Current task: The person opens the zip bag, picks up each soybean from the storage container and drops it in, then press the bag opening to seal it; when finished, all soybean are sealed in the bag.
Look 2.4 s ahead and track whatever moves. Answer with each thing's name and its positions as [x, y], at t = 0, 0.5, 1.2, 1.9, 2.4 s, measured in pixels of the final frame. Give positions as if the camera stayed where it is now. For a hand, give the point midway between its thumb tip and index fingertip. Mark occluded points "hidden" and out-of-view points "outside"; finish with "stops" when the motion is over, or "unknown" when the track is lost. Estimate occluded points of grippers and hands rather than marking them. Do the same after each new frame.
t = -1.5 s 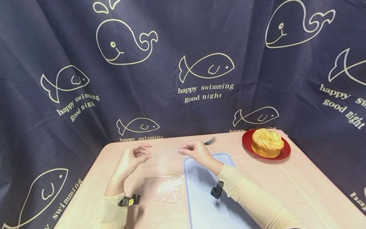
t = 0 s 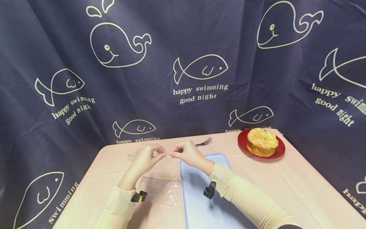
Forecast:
left hand: [169, 155] [162, 156] [146, 157] [138, 158] [141, 157]
right hand: [173, 155] [175, 155] [177, 155] [179, 155] [181, 153]

